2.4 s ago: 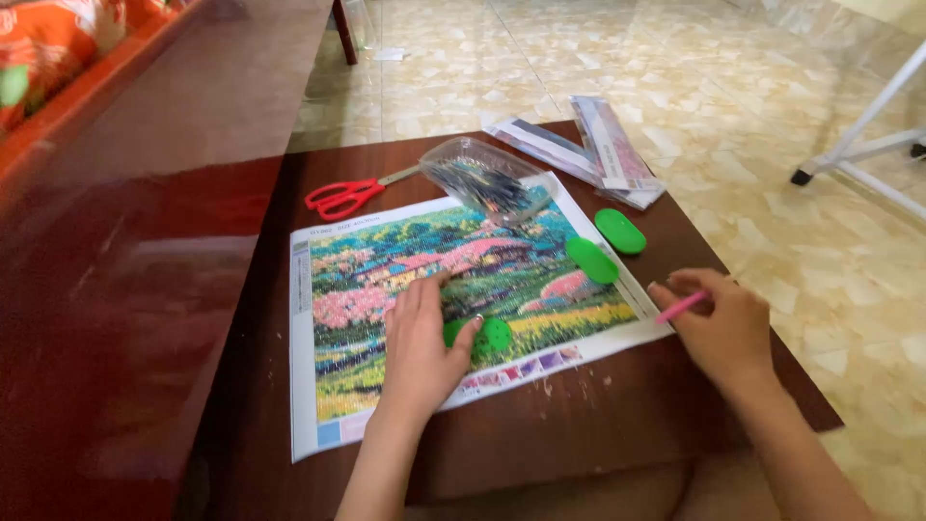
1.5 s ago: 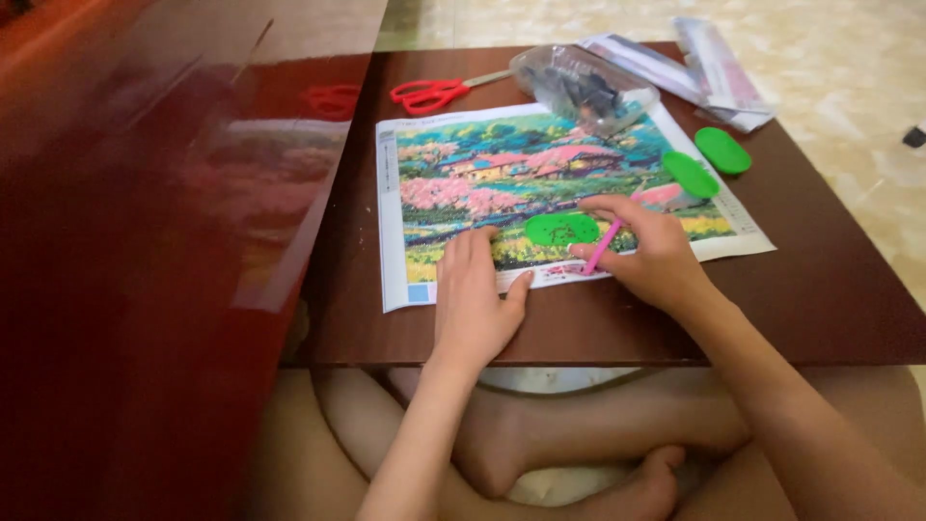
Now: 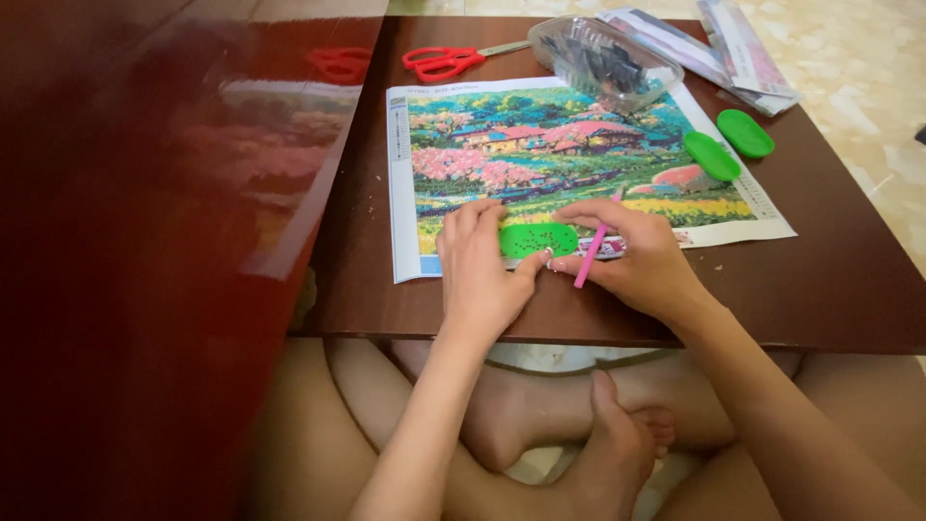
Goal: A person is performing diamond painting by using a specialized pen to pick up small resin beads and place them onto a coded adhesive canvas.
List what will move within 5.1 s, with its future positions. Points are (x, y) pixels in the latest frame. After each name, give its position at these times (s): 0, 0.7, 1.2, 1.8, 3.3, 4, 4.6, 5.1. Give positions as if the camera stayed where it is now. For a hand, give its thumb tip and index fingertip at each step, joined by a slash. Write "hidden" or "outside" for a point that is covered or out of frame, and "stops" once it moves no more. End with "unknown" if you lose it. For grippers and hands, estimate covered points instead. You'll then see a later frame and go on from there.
pink diamond painting pen: (593, 249) (617, 201) (599, 204) (608, 184) (580, 149) (568, 159) (592, 196) (583, 200)
right hand: (550, 270)/(556, 215) (580, 190)/(573, 205) (565, 203)/(572, 222) (574, 177)/(571, 195) (555, 147)/(554, 159) (541, 160)/(546, 173) (556, 193)/(560, 213) (547, 198)/(556, 216)

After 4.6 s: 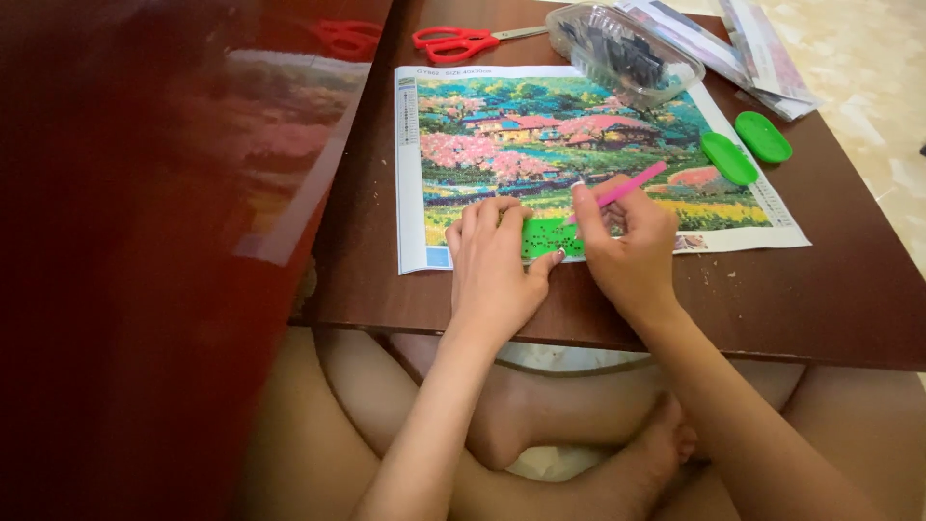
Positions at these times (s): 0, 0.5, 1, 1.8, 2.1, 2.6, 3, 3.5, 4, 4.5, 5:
pink diamond painting pen: (615, 194) (606, 197) (621, 172) (591, 130) (584, 133) (616, 148) (583, 194) (633, 181) (633, 202) (614, 206) (640, 157)
right hand: (578, 188)/(580, 209) (568, 193)/(575, 212) (579, 169)/(579, 188) (554, 135)/(556, 152) (553, 141)/(557, 156) (587, 137)/(575, 147) (558, 174)/(545, 173) (606, 152)/(573, 151) (590, 190)/(594, 214) (573, 208)/(582, 225) (595, 151)/(595, 175)

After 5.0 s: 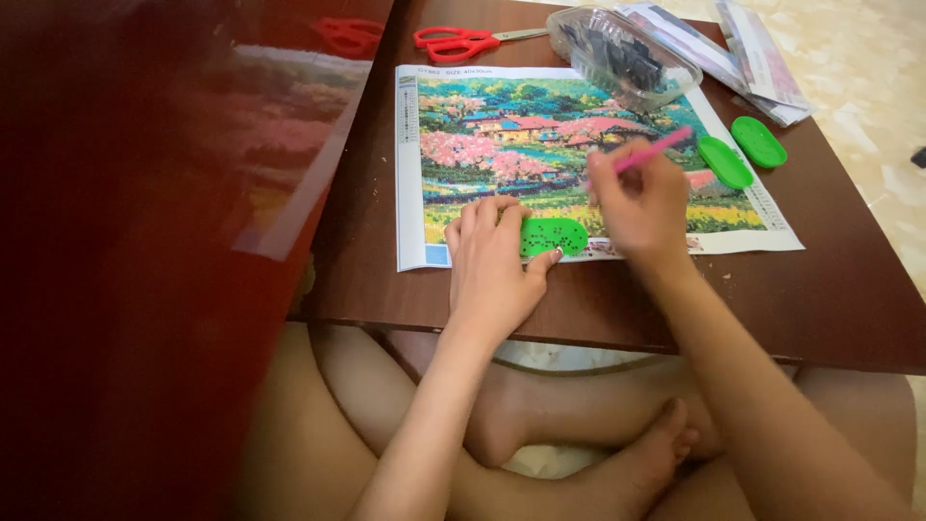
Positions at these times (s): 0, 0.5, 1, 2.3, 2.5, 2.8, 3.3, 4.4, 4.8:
pink diamond painting pen: (638, 158) (600, 133) (588, 132) (604, 148) (602, 148) (600, 147) (588, 192) (580, 193) (581, 195)
right hand: (594, 151)/(593, 174) (559, 136)/(563, 156) (556, 140)/(562, 156) (576, 145)/(573, 159) (574, 145)/(571, 157) (571, 149)/(569, 156) (563, 172)/(546, 175) (550, 181)/(541, 174) (554, 184)/(542, 176)

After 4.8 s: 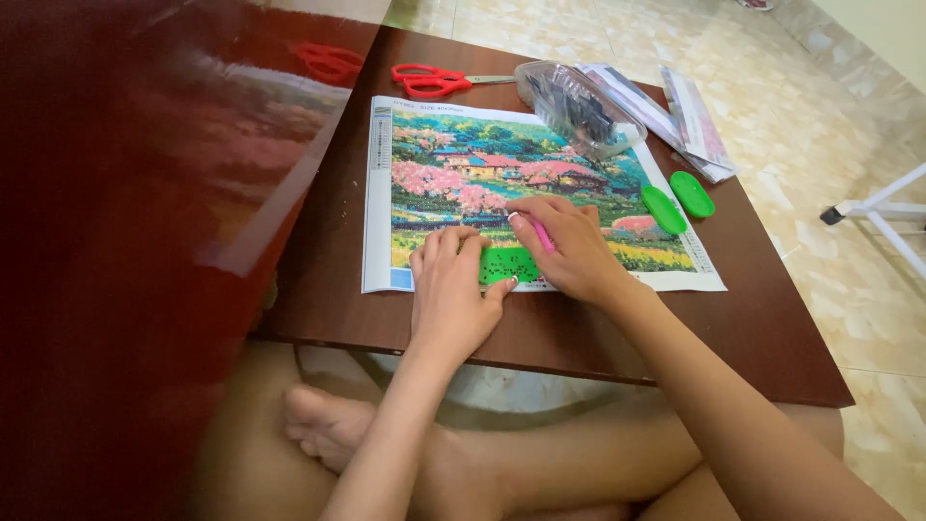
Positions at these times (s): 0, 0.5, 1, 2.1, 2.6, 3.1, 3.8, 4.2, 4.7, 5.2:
pink diamond painting pen: (538, 232) (536, 226) (536, 237) (598, 248) (592, 249) (577, 247) (576, 246) (584, 186) (564, 184) (551, 178)
right hand: (514, 220)/(504, 211) (510, 214)/(504, 201) (508, 217)/(500, 209) (565, 220)/(548, 227) (563, 226)/(559, 242) (544, 230)/(548, 255) (551, 231)/(552, 260) (556, 175)/(554, 197) (535, 176)/(535, 202) (522, 179)/(534, 203)

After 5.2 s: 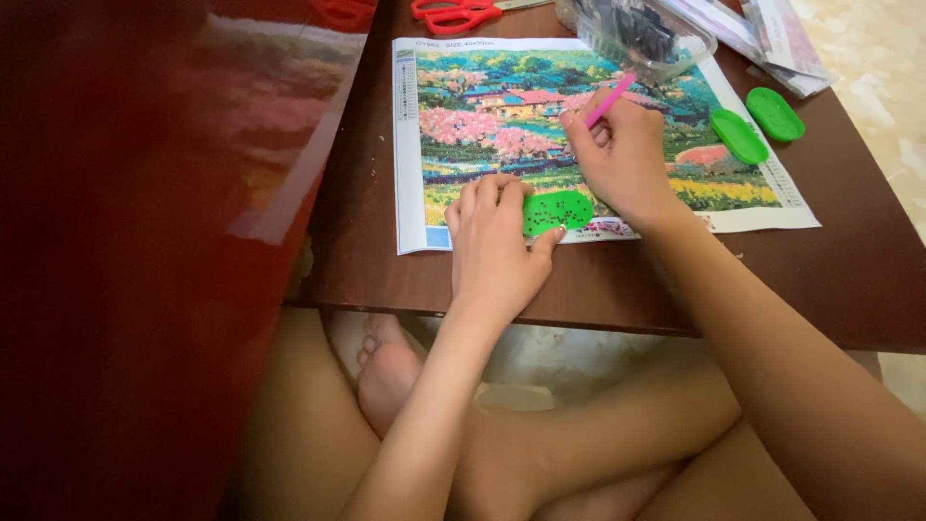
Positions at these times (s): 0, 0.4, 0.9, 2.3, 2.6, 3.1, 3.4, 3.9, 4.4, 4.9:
pink diamond painting pen: (600, 109) (596, 168) (589, 178) (589, 181) (589, 180) (583, 185) (582, 186) stops
right hand: (566, 113)/(580, 141) (571, 148)/(563, 140) (563, 155)/(564, 158) (565, 157)/(561, 156) (564, 157)/(563, 160) (557, 161)/(553, 162) (553, 164)/(552, 161) stops

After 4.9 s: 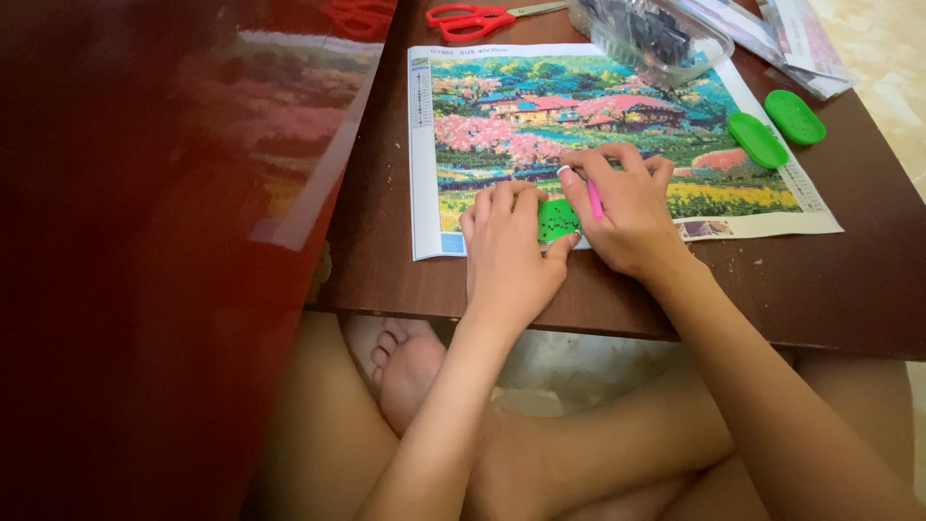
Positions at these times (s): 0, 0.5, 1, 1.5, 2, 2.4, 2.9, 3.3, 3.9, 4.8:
pink diamond painting pen: (593, 195) (600, 189) (635, 167) (654, 168) (611, 186) (606, 186) (618, 136) (575, 124) (558, 127) (564, 123)
right hand: (565, 172)/(561, 166) (576, 165)/(573, 160) (634, 146)/(612, 114) (612, 160)/(601, 174) (570, 191)/(568, 199) (573, 193)/(568, 202) (584, 138)/(575, 148) (543, 131)/(540, 154) (533, 139)/(536, 153) (534, 130)/(532, 152)

